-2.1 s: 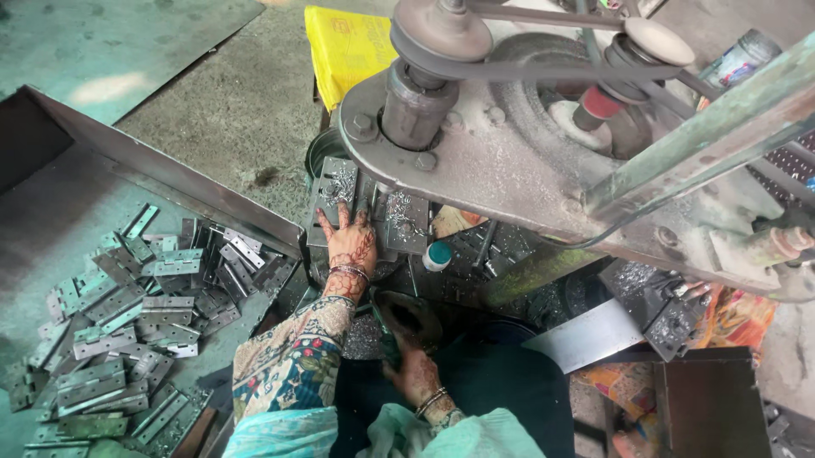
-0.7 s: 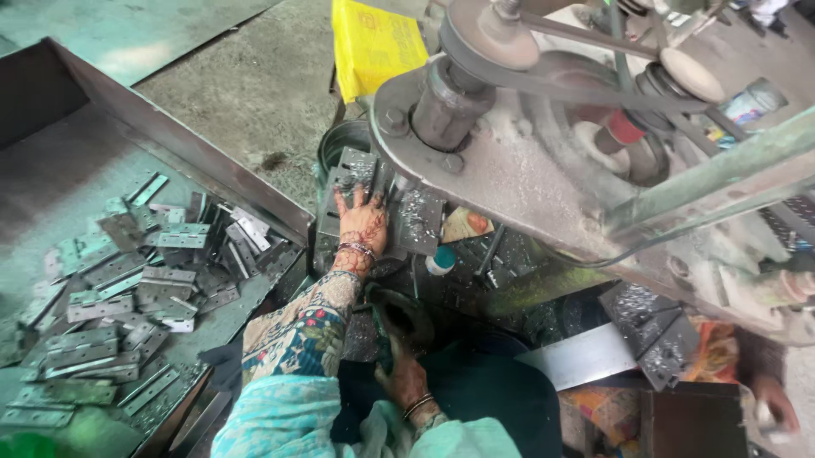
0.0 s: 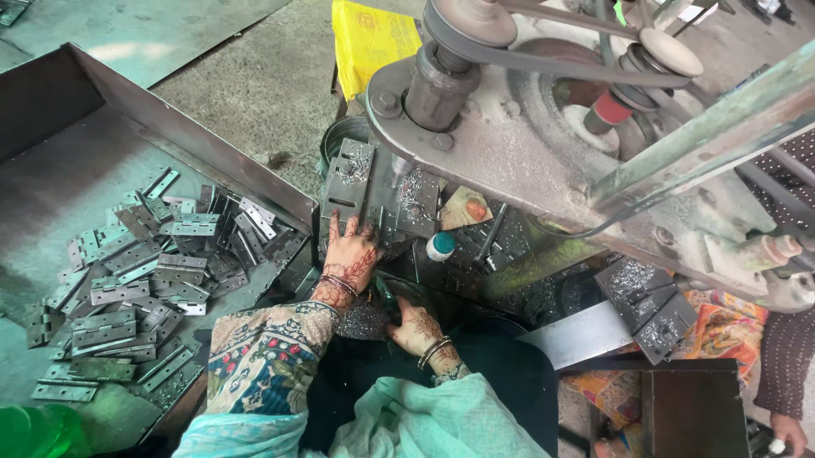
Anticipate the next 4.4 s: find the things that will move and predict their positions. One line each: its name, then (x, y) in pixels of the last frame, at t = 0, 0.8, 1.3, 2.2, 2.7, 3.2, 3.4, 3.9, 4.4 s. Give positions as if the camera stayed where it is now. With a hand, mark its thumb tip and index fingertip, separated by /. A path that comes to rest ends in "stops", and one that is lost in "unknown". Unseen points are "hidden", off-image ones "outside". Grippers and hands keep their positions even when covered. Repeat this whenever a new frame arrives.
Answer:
drill press lever with dark grip: (386, 295) (385, 299) (386, 309) (381, 325) (387, 313) (387, 297) (391, 293) (387, 290) (380, 293)
steel butt hinge: (378, 229) (383, 220) (382, 207) (387, 192) (389, 185) hidden hidden hidden hidden
steel butt hinge: hidden hidden hidden hidden hidden hidden hidden (239, 235) (222, 247)
left hand: (381, 252)/(375, 235) (361, 214)/(361, 191) (371, 225)/(378, 208) (377, 205)/(383, 189) (381, 212)/(384, 198) (358, 202)/(356, 184) (292, 240)/(284, 221) (258, 256)/(237, 231) (244, 257)/(210, 235)
right hand: (385, 328)/(394, 299) (402, 245)/(403, 220) (387, 336)/(397, 299) (379, 354)/(392, 317) (388, 343)/(397, 305) (399, 330)/(405, 297) (396, 319)/(404, 287) (392, 320)/(400, 287) (384, 322)/(392, 290)

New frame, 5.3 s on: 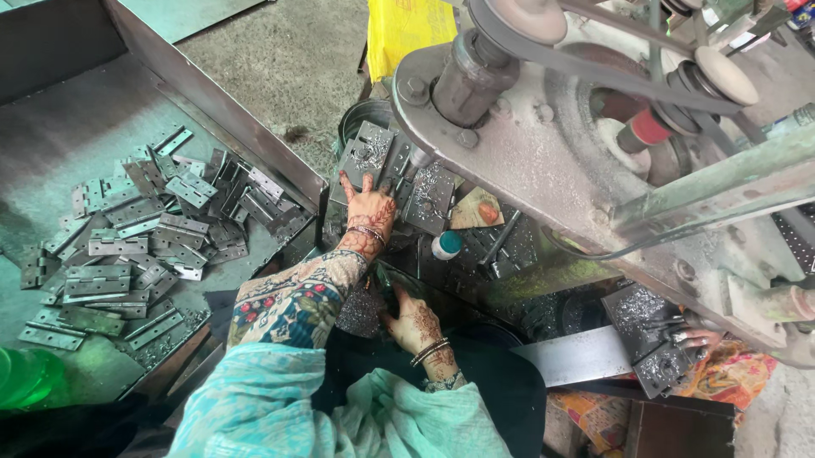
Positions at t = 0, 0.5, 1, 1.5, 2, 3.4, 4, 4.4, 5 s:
drill press lever with dark grip: (385, 286) (380, 314) (385, 306) (388, 299) (388, 294) (386, 297) (387, 296) (398, 308) (391, 292)
steel butt hinge: (397, 178) (402, 172) (408, 166) (409, 162) (407, 159) (405, 168) (390, 220) (429, 216) (403, 200)
left hand: (390, 212)/(389, 205) (392, 207)/(389, 198) (394, 204)/(397, 199) (400, 196)/(405, 182) (395, 202)/(399, 192) (396, 209)/(397, 200) (386, 237)/(394, 226) (399, 216)/(394, 200) (390, 221)/(397, 204)
right hand: (380, 313)/(393, 282) (372, 347)/(388, 309) (380, 336)/(397, 300) (392, 334)/(405, 301) (389, 328)/(404, 294) (389, 333)/(401, 304) (390, 314)/(404, 291) (430, 234)/(442, 222) (393, 318)/(409, 287)

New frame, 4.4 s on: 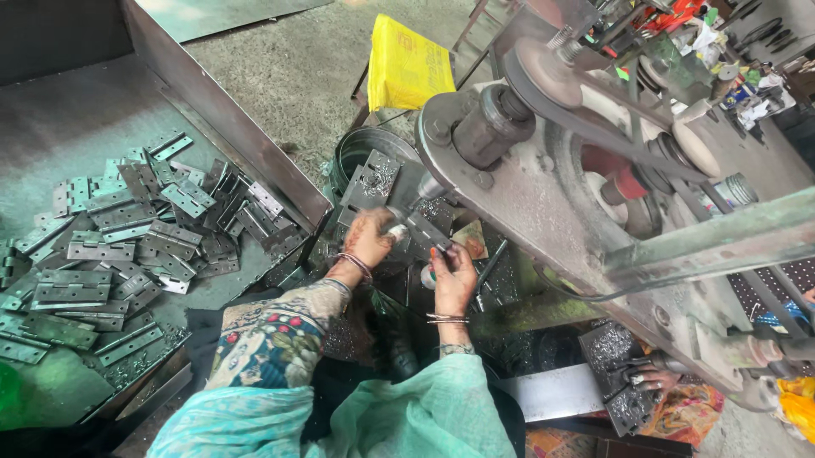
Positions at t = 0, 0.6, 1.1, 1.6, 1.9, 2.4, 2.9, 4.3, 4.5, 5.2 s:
drill press lever with dark grip: (392, 321) (386, 304) (378, 326) (374, 331) (383, 315) (382, 316) (385, 320) (390, 296) (390, 295) (384, 305)
steel butt hinge: (429, 234) (405, 217) (407, 210) (409, 203) (411, 201) (413, 194) (416, 186) hidden hidden hidden
steel butt hinge: hidden hidden hidden hidden hidden hidden hidden (265, 205) (272, 210) (405, 204)
left hand: (403, 232)/(399, 215) (391, 235)/(398, 220) (392, 226)/(399, 216) (395, 227)/(396, 221) (398, 218)/(402, 211) (399, 219)/(400, 213) (407, 213)/(407, 207) (288, 230)/(294, 214) (283, 236)/(280, 208) (394, 246)/(395, 233)
right hand: (429, 251)/(441, 241) (388, 330)/(404, 301) (371, 357)/(388, 318) (357, 366)/(379, 329) (381, 349)/(396, 323) (377, 346)/(396, 315) (376, 348)/(390, 322) (391, 326)/(405, 299) (389, 326)/(403, 299) (381, 329)/(393, 307)

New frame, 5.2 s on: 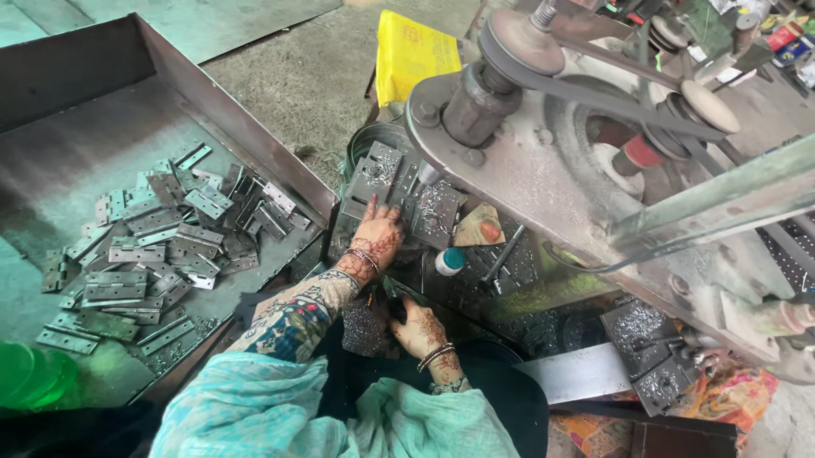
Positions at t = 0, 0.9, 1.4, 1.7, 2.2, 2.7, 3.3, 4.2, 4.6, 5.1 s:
drill press lever with dark grip: (392, 298) (389, 302) (386, 320) (389, 311) (390, 299) (383, 326) (389, 303) stops
steel butt hinge: (406, 197) (411, 182) (411, 176) (411, 175) (412, 172) (414, 179) (392, 224) (396, 221) (405, 207) (408, 198)
left hand: (399, 240)/(399, 228) (396, 222)/(399, 216) (395, 216)/(401, 206) (400, 210)/(406, 200) (402, 210)/(406, 204) (404, 208)/(406, 199) (381, 249)/(382, 245) (392, 240)/(391, 216) (391, 224)/(399, 212) (396, 216)/(402, 207)
right hand: (390, 321)/(401, 299) (387, 333)/(401, 301) (378, 355)/(396, 320) (390, 346)/(402, 317) (395, 335)/(407, 302) (376, 354)/(393, 318) (387, 330)/(401, 303) (403, 264)/(405, 248) (385, 344)/(403, 309) (391, 346)/(406, 315)

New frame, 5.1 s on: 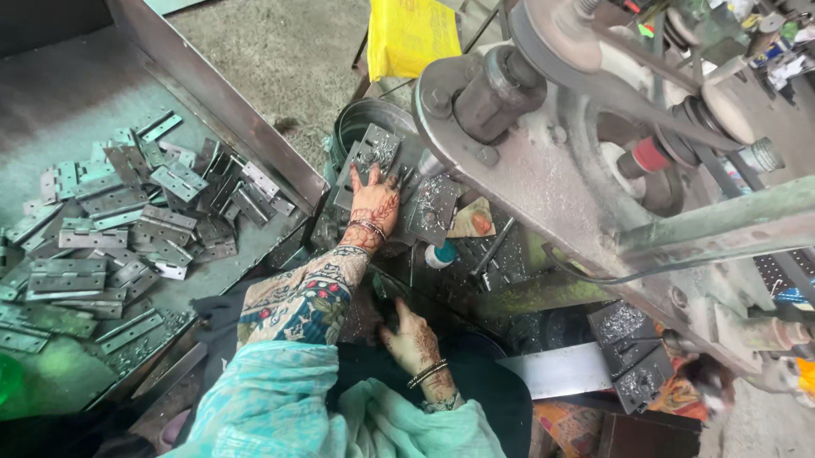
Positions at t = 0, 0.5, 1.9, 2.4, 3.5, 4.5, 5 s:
drill press lever with dark grip: (382, 295) (384, 301) (388, 276) (391, 281) (377, 296) (377, 304) (375, 310)
steel butt hinge: hidden hidden (157, 239) (220, 216) (392, 176) (404, 162) (408, 156)
left hand: (389, 199)/(395, 189) (391, 199)/(396, 185) (181, 253)/(180, 238) (216, 236)/(218, 207) (381, 210)/(386, 199) (387, 207)/(389, 199) (392, 205)/(397, 193)
right hand: (382, 334)/(397, 302) (380, 333)/(396, 299) (398, 307)/(409, 278) (392, 310)/(404, 279) (372, 329)/(386, 301) (376, 334)/(391, 298) (365, 352)/(383, 315)

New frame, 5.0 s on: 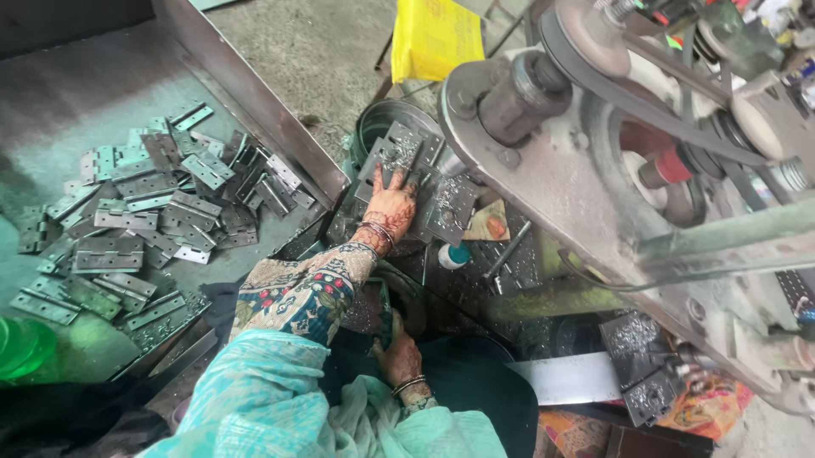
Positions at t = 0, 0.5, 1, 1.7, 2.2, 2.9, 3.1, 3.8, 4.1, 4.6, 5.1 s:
drill press lever with dark grip: (385, 310) (384, 314) (390, 291) (389, 292) (395, 291) (395, 292) (395, 292) (388, 312) (389, 306) (391, 297) (395, 291)
steel butt hinge: (427, 160) (426, 158) (421, 164) (416, 187) (402, 214) (411, 209) (405, 200) (417, 192) (419, 187) (423, 176) (427, 164)
left hand: (408, 208)/(413, 196) (409, 198)/(412, 191) (410, 201)/(414, 184) (405, 215)/(404, 207) (396, 239)/(395, 234) (400, 220)/(405, 199) (405, 228)/(404, 204) (400, 208)/(406, 197) (404, 206)/(406, 200) (410, 197)/(416, 184) (410, 200)/(414, 192)
right hand: (371, 352)/(392, 316) (377, 340)/(395, 311) (390, 327)/(404, 297) (387, 323)/(401, 298) (392, 314)/(407, 292) (413, 238)/(416, 220) (402, 279)/(411, 259) (381, 339)/(398, 303) (380, 336)/(397, 300) (389, 330)/(404, 302) (391, 323)/(409, 292)

